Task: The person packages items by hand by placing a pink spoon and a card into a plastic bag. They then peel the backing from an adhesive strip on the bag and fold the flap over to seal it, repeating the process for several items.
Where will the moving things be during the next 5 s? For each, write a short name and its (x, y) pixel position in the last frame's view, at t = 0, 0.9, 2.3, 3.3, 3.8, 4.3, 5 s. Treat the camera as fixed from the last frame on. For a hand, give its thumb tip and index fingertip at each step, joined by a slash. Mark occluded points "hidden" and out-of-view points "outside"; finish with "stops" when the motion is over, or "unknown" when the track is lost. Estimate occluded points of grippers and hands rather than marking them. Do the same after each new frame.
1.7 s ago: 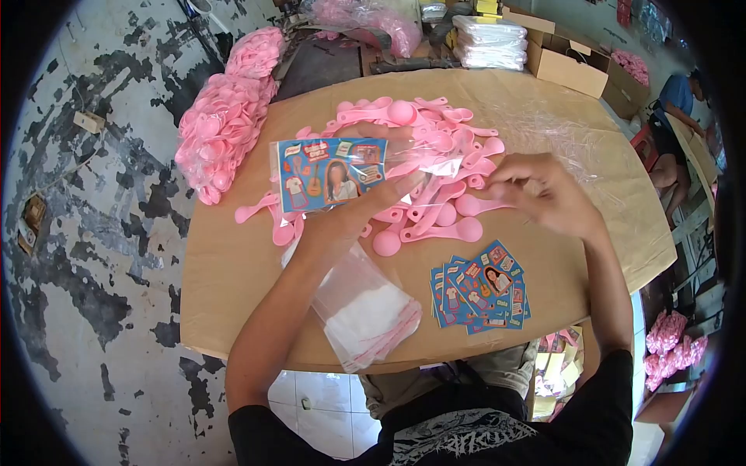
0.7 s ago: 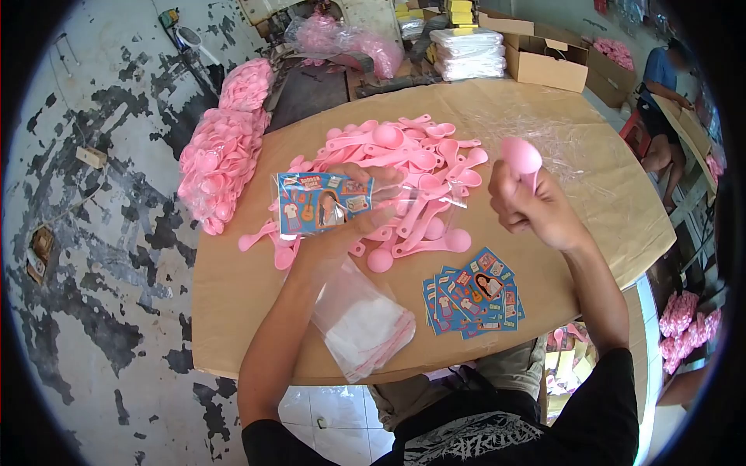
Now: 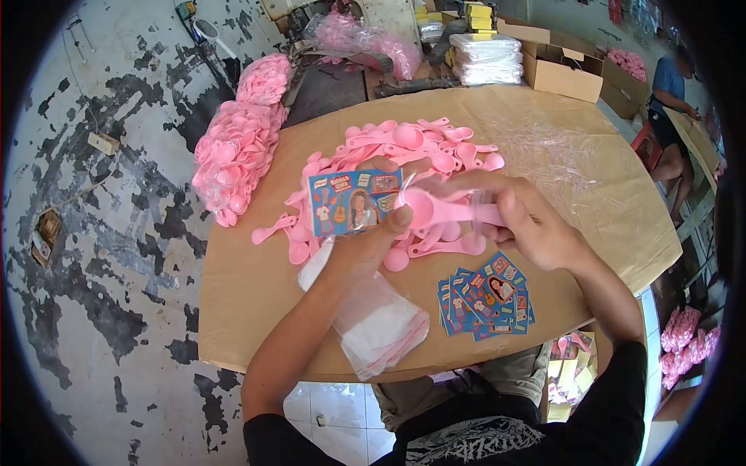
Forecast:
clear plastic bag with picture card: (367, 202) (435, 240) (420, 222) (446, 226) (452, 226) (427, 239) (443, 237)
pink plastic spoon: (449, 212) (434, 208) (437, 214) (433, 229) (441, 236) (436, 216) (455, 211)
left hand: (407, 210)/(393, 156) (457, 243)/(457, 211) (398, 186)/(412, 159) (427, 208)/(436, 187) (436, 218)/(437, 190) (400, 185)/(408, 170) (427, 195)/(436, 186)
right hand: (471, 218)/(459, 210) (428, 150)/(420, 132) (452, 129)/(445, 126) (450, 178)/(437, 159) (441, 179)/(438, 166) (563, 122)/(554, 136) (459, 218)/(451, 204)

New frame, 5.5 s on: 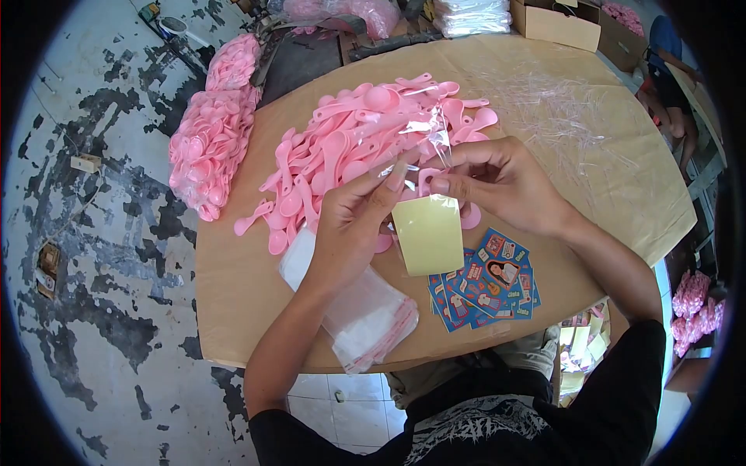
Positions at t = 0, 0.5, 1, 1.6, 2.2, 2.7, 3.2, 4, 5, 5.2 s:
clear plastic bag with picture card: (427, 224) (431, 232) (434, 241) (567, 261) hidden hidden hidden hidden hidden hidden
pink plastic spoon: (429, 185) (434, 183) (442, 198) (552, 214) hidden hidden hidden hidden hidden hidden
clear plastic bag: hidden hidden hidden (334, 314) (335, 315) (391, 260) (351, 196) (315, 172) (387, 224) (400, 244)
blue picture card with yellow back: (495, 264) (495, 264) (495, 264) (495, 264) (495, 264) (495, 264) (484, 262) (454, 201) (417, 226) (390, 236)
left hand: (396, 174)/(414, 156) (384, 191)/(411, 175) (387, 212)/(401, 213) (319, 162)/(313, 156) (314, 305)/(327, 294) (361, 279)/(383, 264) (342, 160)/(365, 179) (353, 170)/(361, 164) (364, 192)/(408, 165) (446, 266)/(431, 187)
right hand: (439, 185)/(427, 180) (465, 176)/(444, 175) (479, 189)/(464, 196) (569, 259)/(541, 218) (357, 284)/(377, 268) (397, 209)/(393, 203) (500, 270)/(478, 239) (464, 208)/(451, 201) (430, 233)/(417, 228) (421, 230)/(417, 232)

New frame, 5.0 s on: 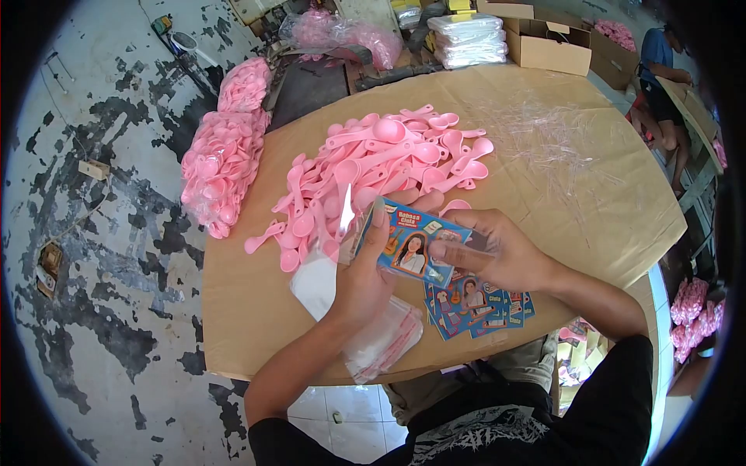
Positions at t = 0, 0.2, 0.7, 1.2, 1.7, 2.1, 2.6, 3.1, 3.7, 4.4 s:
clear plastic bag: (402, 239) (413, 255) (352, 213) (345, 202) (357, 203) (390, 203) (467, 241) (466, 255) (477, 286) (453, 246)
blue picture card with yellow back: (422, 245) (398, 254) (338, 216) (325, 207) (339, 211) (375, 203) (420, 243) (467, 286) (456, 318) (447, 269)
pink plastic spoon: hidden hidden hidden (475, 162) (452, 174) (423, 207) (437, 233) (448, 255) (460, 273) (432, 229)
left hand: (381, 212)/(417, 191) (451, 274)/(437, 209) (388, 226)/(368, 177) (348, 207)/(339, 161) (376, 218)/(355, 161) (392, 223)/(389, 176) (488, 305)/(477, 227) (426, 221)/(440, 205) (454, 235)/(462, 230) (418, 199)/(434, 194)
right hand: (436, 249)/(423, 245) (428, 246)/(423, 248) (466, 187)/(453, 173) (485, 136)/(474, 163) (476, 161)/(481, 160) (465, 172)/(467, 165) (463, 212)/(468, 217) (462, 209)/(453, 182) (474, 221)/(473, 205) (555, 96)/(544, 84)

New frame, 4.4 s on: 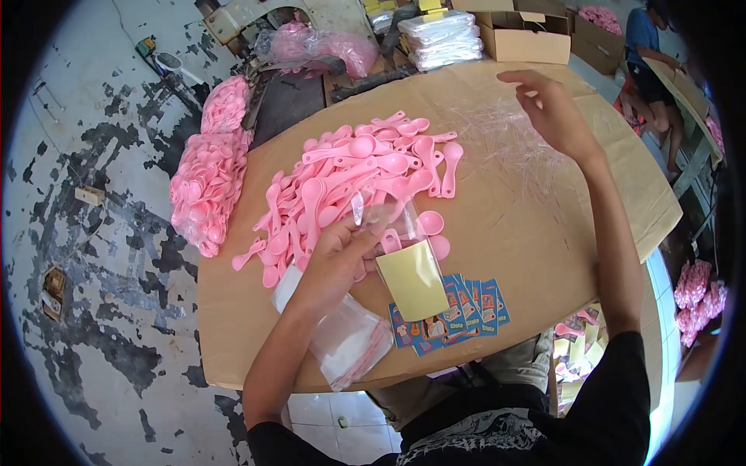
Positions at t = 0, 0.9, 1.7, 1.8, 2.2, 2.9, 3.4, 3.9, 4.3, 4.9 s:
clear plastic bag: (406, 262) (408, 255) (407, 258) (409, 259) (413, 262) (544, 281) hidden hidden hidden hidden
blue picture card with yellow back: (413, 281) (410, 268) (408, 267) (411, 268) (415, 271) (552, 291) hidden hidden hidden hidden
pink plastic spoon: (392, 243) (395, 228) (394, 228) (396, 228) (400, 232) (516, 262) hidden hidden hidden hidden
clear plastic bag: hidden hidden hidden hidden hidden (329, 333) (327, 342) (322, 314) (270, 232) (288, 238)
blue picture card with yellow back: (429, 324) (429, 324) (429, 324) (429, 324) (429, 324) (429, 324) (429, 324) (429, 324) (429, 324) (395, 222)
left hand: (373, 216)/(393, 208) (377, 225)/(391, 204) (367, 240)/(389, 232) (365, 243)/(388, 235) (389, 243)/(394, 233) (338, 235)/(332, 213) (308, 336)/(321, 329) (308, 339)/(321, 333) (321, 241)/(342, 213) (323, 232)/(327, 223)
right hand: (521, 91)/(509, 80) (415, 219)/(396, 210) (442, 218)/(426, 223) (444, 217)/(428, 222) (438, 216)/(427, 218) (538, 262)/(522, 244) (350, 318)/(365, 302) (348, 264)/(354, 263) (426, 298)/(417, 278) (422, 234)/(412, 224)

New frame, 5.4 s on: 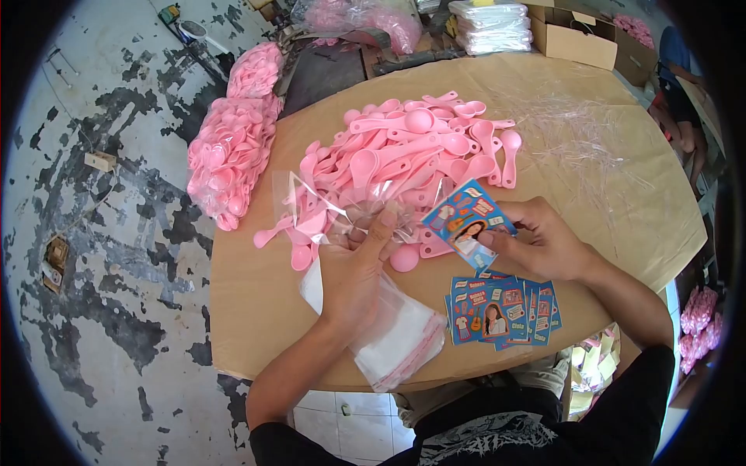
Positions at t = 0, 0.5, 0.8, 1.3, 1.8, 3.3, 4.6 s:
clear plastic bag: (356, 210) (398, 234) (429, 234) (384, 240) (375, 224) (377, 228) (563, 207)
blue picture card with yellow back: (470, 225) (455, 242) (454, 238) (358, 238) (346, 225) (351, 231) hidden
pink plastic spoon: (511, 155) (511, 155) (511, 155) (510, 149) (523, 149) (484, 200) (517, 196)
left hand: (383, 214)/(384, 204) (456, 246)/(460, 230) (399, 225)/(415, 192) (409, 251)/(379, 195) (390, 222)/(363, 172) (380, 238)/(356, 171) (529, 267)/(508, 161)
right hand: (484, 239)/(471, 230) (475, 254)/(460, 245) (474, 256)/(461, 243) (511, 190)/(502, 180) (546, 148)/(543, 136) (518, 199)/(520, 189) (533, 119)/(514, 57)

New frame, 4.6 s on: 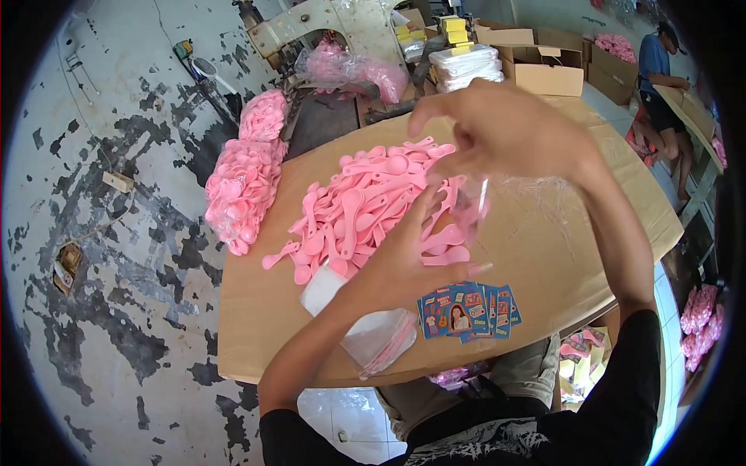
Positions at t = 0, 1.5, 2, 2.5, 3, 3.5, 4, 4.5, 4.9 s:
clear plastic bag: (466, 210) (411, 254) (401, 242) (422, 247) (414, 240) (415, 243) (440, 248) (439, 246) (442, 255)
blue picture card with yellow back: hidden (407, 278) (402, 257) (424, 258) (414, 252) (416, 253) (443, 261) (440, 255) (442, 261)
pink plastic spoon: (466, 216) hidden (385, 224) (408, 225) (402, 221) (404, 221) (424, 225) (417, 219) (423, 223)
left hand: (467, 262)/(447, 189) (391, 218)/(399, 202) (375, 196)/(389, 184) (401, 207)/(418, 204) (395, 201)/(411, 195) (398, 204)/(414, 197) (414, 218)/(427, 208) (407, 212)/(421, 201) (415, 224)/(428, 218)
right hand: (439, 158)/(431, 120) (412, 200)/(409, 185) (523, 156)/(517, 164) (462, 217)/(452, 200) (523, 166)/(503, 150) (523, 169)/(506, 143) (443, 225)/(431, 210) (453, 211)/(441, 207) (467, 219)/(448, 214)

